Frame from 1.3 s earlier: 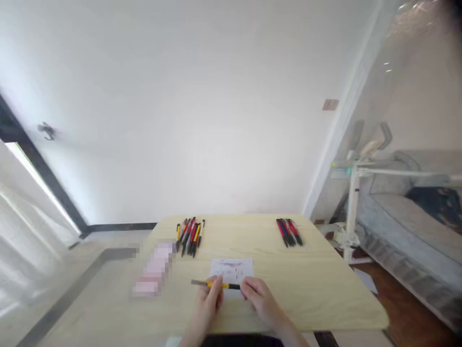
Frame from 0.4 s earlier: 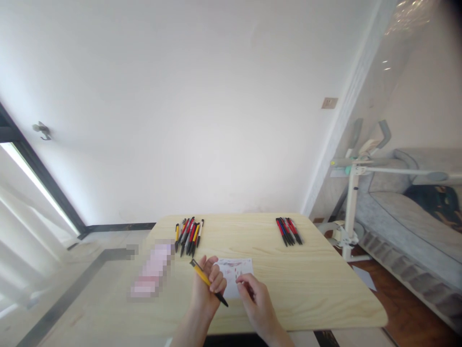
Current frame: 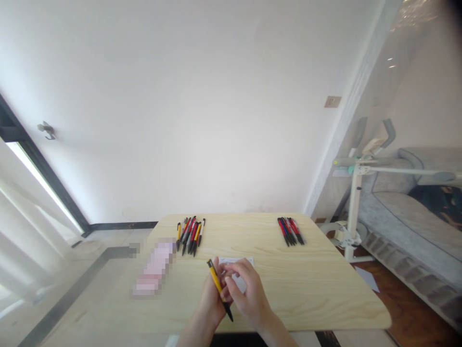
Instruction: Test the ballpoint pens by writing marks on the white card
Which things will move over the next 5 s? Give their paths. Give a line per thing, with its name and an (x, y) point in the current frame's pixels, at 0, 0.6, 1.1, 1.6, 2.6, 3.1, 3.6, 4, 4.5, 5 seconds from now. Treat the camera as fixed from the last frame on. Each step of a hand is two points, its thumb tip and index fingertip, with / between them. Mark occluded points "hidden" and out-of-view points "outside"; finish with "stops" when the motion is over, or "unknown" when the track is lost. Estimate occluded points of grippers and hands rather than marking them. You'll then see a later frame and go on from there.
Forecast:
yellow and black ballpoint pen: (220, 289) (231, 288) (247, 273) (251, 271) (264, 279) (273, 267) (267, 267) (277, 272) (264, 292) (264, 291)
left hand: (220, 258)/(227, 270) (229, 265)/(238, 274) (242, 291)/(245, 305) (248, 303)/(248, 319) (238, 291)/(241, 288) (224, 290)/(219, 269) (219, 288)/(216, 278) (220, 288)/(219, 280) (224, 291)/(221, 283) (244, 321)/(247, 292)
right hand: (231, 280)/(226, 273) (230, 271)/(228, 274) (258, 249)/(248, 260) (255, 252)/(251, 270) (252, 270)/(243, 280) (255, 258)/(256, 259) (250, 260)/(249, 265) (263, 257)/(257, 255) (253, 288)/(251, 273) (254, 288)/(251, 273)

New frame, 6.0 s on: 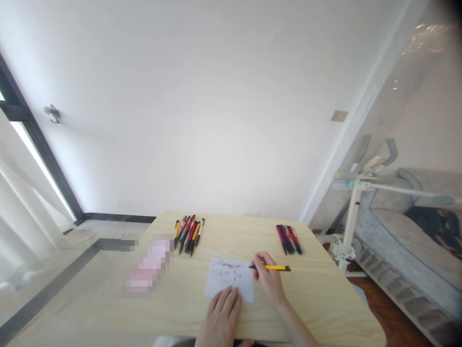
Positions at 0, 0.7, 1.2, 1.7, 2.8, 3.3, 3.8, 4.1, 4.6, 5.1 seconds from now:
yellow and black ballpoint pen: (270, 267) (260, 261) (258, 261) (253, 288) (244, 288) (251, 288) (262, 266) (259, 263) stops
left hand: (249, 346)/(246, 298) (243, 342)/(245, 299) (243, 343)/(245, 299) (244, 334)/(244, 300) (239, 318)/(243, 302) (243, 330)/(242, 309) (239, 326)/(245, 301) stops
right hand: (255, 258)/(254, 261) (246, 257)/(252, 266) (246, 257)/(251, 267) (246, 264)/(241, 262) (245, 273)/(236, 269) (247, 270)/(240, 266) (244, 258)/(248, 264) (245, 261)/(251, 269) stops

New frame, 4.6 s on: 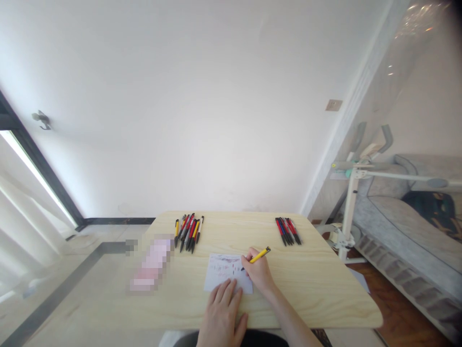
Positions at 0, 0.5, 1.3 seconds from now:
right hand: (243, 257)/(248, 262) (244, 256)/(249, 263) (250, 251)/(250, 250)

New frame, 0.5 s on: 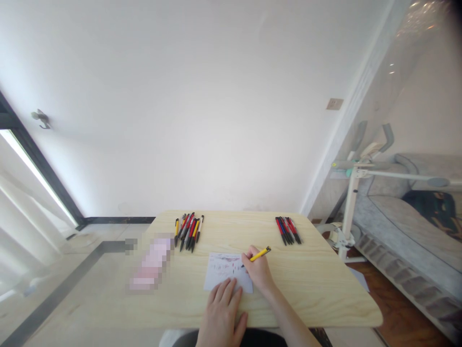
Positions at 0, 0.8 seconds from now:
right hand: (244, 255)/(248, 261) (250, 250)/(249, 248)

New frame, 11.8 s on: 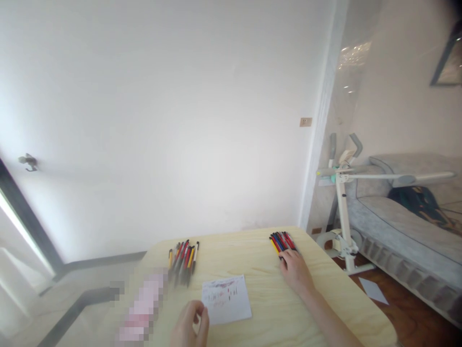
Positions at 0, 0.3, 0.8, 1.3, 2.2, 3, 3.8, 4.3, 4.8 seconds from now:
white and black ballpoint pen: (196, 256) (196, 256) (196, 256) (196, 256) (196, 256) (196, 256) (199, 257) (201, 258) (216, 259)
left hand: (206, 310)/(204, 317) (199, 316)/(201, 306) (201, 323)/(203, 305) (203, 324)/(204, 308) unknown
right hand: (285, 260)/(279, 257) (284, 260)/(278, 257) (283, 260)/(278, 257) (251, 306)/(243, 292) (252, 313)/(245, 304) (254, 314)/(245, 303) unknown

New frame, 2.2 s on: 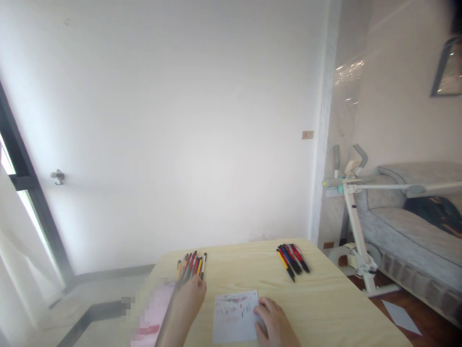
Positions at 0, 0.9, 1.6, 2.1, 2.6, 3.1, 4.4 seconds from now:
white and black ballpoint pen: (204, 266) (204, 266) (208, 266) (210, 266) (225, 266) (227, 289) (227, 323)

